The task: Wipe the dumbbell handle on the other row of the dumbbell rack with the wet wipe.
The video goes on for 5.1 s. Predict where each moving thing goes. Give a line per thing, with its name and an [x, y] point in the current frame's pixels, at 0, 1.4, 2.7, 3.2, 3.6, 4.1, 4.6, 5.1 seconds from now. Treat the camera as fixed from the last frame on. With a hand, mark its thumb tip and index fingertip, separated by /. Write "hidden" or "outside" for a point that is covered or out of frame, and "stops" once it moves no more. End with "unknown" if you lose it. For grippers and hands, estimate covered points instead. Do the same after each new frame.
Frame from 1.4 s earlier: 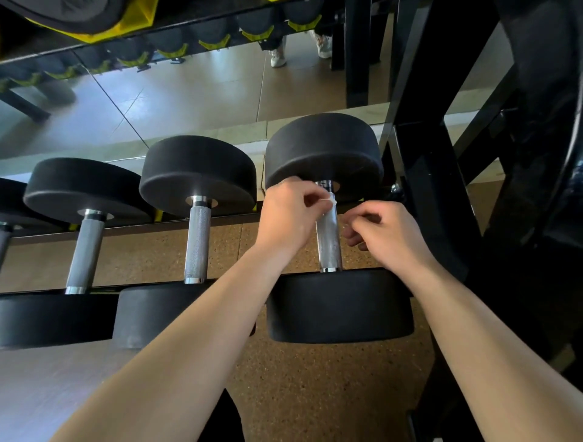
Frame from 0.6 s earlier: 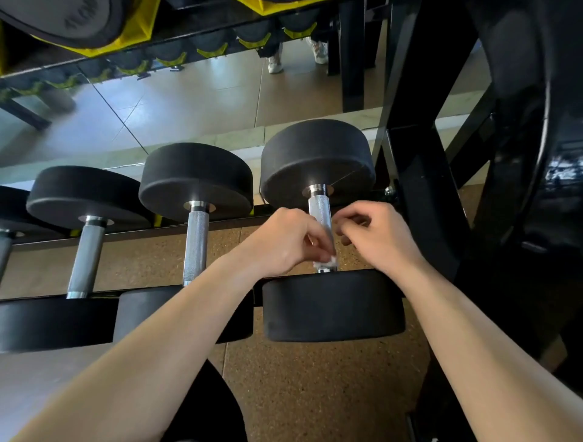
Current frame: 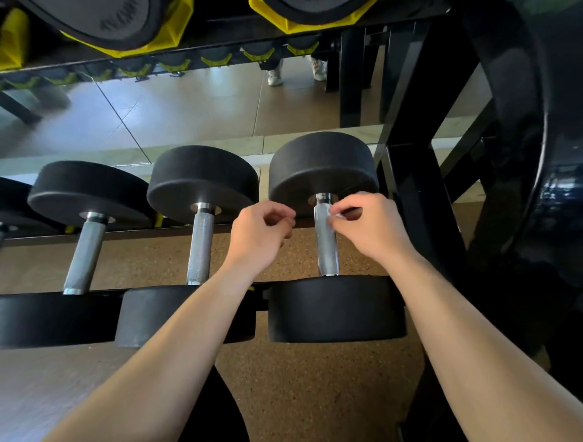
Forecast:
small white wet wipe: [325, 211] [210, 228] [189, 223] [197, 250] [197, 240] [192, 263] [190, 259] [190, 271]
left hand: [289, 217]/[294, 213] [189, 221]/[195, 216] [184, 221]/[183, 213] [192, 247]/[192, 240] [192, 239]/[192, 236] [190, 264]/[187, 261] [187, 266]/[185, 262] [185, 273]/[181, 269]
right hand: [332, 216]/[328, 208] [212, 223]/[205, 213] [213, 229]/[209, 229] [210, 231]/[209, 234] [219, 235]/[215, 239] stops

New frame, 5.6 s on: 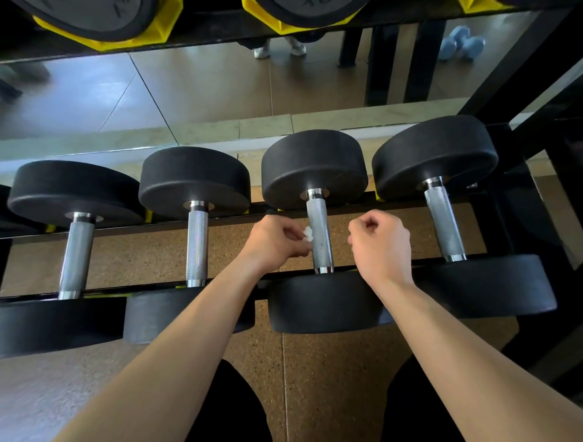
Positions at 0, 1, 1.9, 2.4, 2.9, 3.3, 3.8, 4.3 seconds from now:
small white wet wipe: [308, 234] [331, 251] [320, 211] [318, 233] [316, 241] [319, 245] [322, 218] [329, 212]
left hand: [308, 246]/[304, 241] [328, 250]/[328, 245] [283, 215]/[294, 209] stops
right hand: [356, 221]/[349, 226] [356, 219]/[349, 219] [321, 211]/[315, 201] [316, 233]/[319, 227] [316, 243]/[317, 236] [317, 250]/[325, 245] [320, 217]/[327, 216] [327, 214]/[330, 212]

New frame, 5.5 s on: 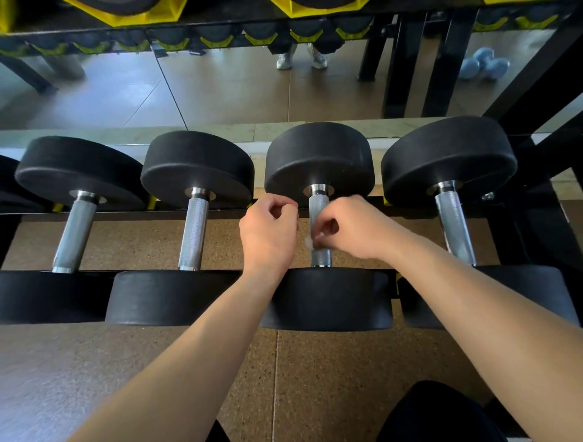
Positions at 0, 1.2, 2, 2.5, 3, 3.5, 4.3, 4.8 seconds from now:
small white wet wipe: [312, 242] [317, 222] [319, 206] [312, 205] [314, 227] [336, 213] [314, 218] [324, 235]
left hand: [287, 207]/[297, 202] [286, 207]/[298, 202] [314, 208]/[318, 202] [310, 204]/[310, 201] [320, 220]/[316, 220] [324, 209]/[330, 204] [285, 207]/[295, 200] [285, 207]/[297, 203]
right hand: [312, 238]/[310, 233] [317, 220]/[320, 216] [319, 210]/[318, 204] [367, 225]/[359, 221] [366, 226]/[355, 230] [339, 208]/[336, 197] [312, 210]/[310, 207] [322, 227]/[325, 223]

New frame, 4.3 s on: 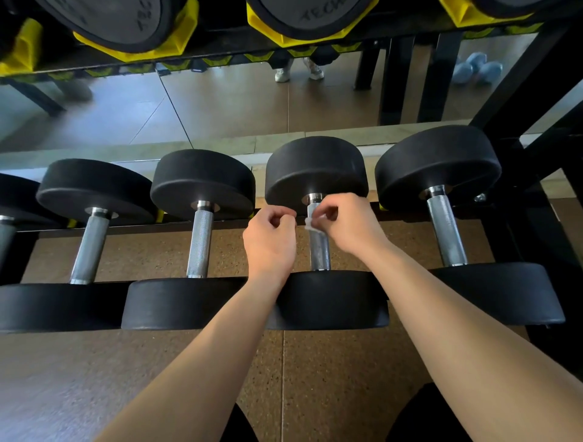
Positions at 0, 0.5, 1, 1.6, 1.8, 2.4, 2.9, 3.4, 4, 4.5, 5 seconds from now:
small white wet wipe: [312, 225] [322, 240] [326, 247] [219, 240] [186, 233] [166, 231] [196, 220] [192, 225] [187, 238] [186, 244] [193, 230]
left hand: [284, 216]/[294, 209] [284, 215]/[295, 211] [284, 213]/[296, 209] [207, 236]/[208, 231] [175, 227]/[175, 223] [169, 238]/[169, 224] [191, 221]/[191, 216] [197, 221]/[192, 221] [191, 236]/[188, 236] [193, 243]/[186, 242] [196, 226]/[196, 225]
right hand: [310, 218]/[308, 215] [320, 233]/[322, 229] [323, 244]/[325, 241] [220, 237]/[219, 225] [191, 228]/[190, 220] [173, 233]/[173, 227] [213, 236]/[209, 235] stops

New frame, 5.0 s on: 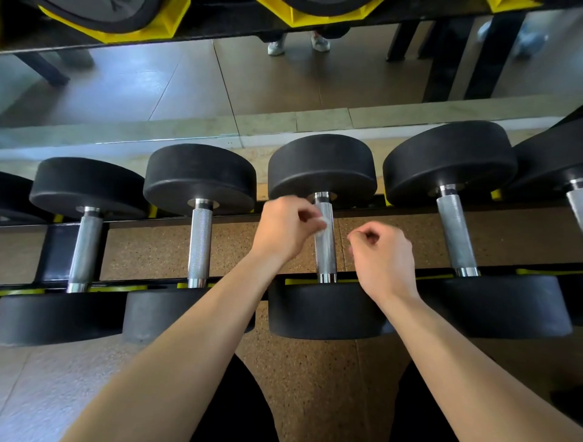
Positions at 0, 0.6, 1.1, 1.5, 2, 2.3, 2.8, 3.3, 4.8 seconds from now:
small white wet wipe: [322, 224] [329, 238] [336, 249] [321, 211] [313, 210] [314, 259] [329, 230] [333, 208] [334, 227]
left hand: [326, 220]/[323, 219] [337, 218]/[335, 218] [338, 251]/[334, 246] [321, 207]/[322, 202] [311, 213]/[313, 208] [313, 262]/[309, 257] [330, 232]/[325, 229] [300, 219]/[312, 208] [296, 220]/[309, 216]
right hand: [354, 232]/[346, 234] [356, 232]/[349, 234] [356, 232]/[348, 235] [355, 232]/[348, 234] [355, 233]/[348, 235] [357, 232]/[349, 237] [345, 230]/[340, 225] [337, 205]/[338, 200] [327, 226]/[334, 223]

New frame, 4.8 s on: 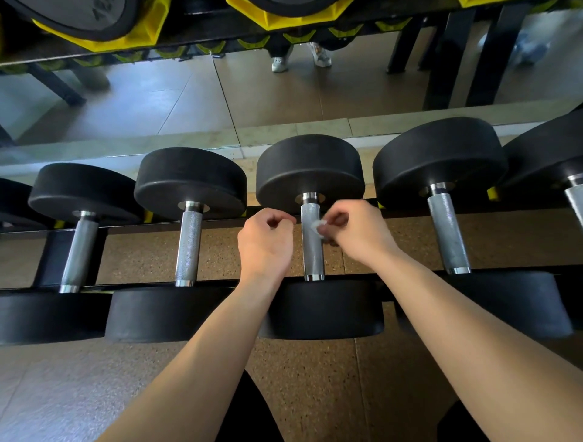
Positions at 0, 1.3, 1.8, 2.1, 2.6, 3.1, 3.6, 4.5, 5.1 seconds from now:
small white wet wipe: [320, 227] [307, 244] [323, 248] [320, 241] [305, 244] [307, 256] [290, 253] [178, 221] [170, 269]
left hand: [281, 220]/[294, 216] [281, 220]/[295, 216] [282, 219]/[296, 215] [282, 218]/[294, 214] [278, 219]/[290, 214] [274, 217]/[288, 215] [218, 255]/[231, 249] [148, 234]/[144, 224] [134, 235]/[137, 226]
right hand: [313, 226]/[320, 223] [301, 245]/[309, 242] [316, 249]/[324, 244] [316, 241]/[322, 236] [302, 245]/[304, 239] [305, 257]/[308, 248] [292, 245]/[290, 239] [180, 221]/[182, 215] [169, 264]/[169, 257]

